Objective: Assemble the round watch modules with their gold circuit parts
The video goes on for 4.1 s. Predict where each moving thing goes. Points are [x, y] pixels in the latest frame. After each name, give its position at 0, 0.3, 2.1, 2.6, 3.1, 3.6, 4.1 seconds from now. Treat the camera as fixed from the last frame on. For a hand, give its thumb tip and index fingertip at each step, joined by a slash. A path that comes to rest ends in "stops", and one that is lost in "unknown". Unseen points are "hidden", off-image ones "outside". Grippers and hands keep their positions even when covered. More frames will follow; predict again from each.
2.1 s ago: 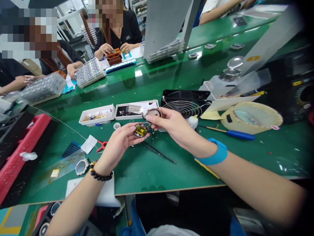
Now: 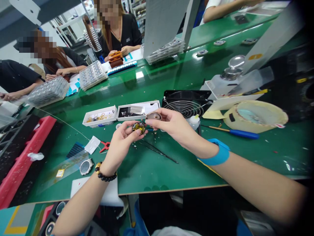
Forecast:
round watch module with gold circuit: [139, 128] [139, 127] hidden hidden [147, 132] [138, 129] [136, 134]
round dark-rimmed watch cover: [154, 117] [149, 123] hidden hidden [154, 124] [141, 123] [138, 129]
right hand: [144, 122]/[148, 119] [144, 127]/[146, 126] unknown

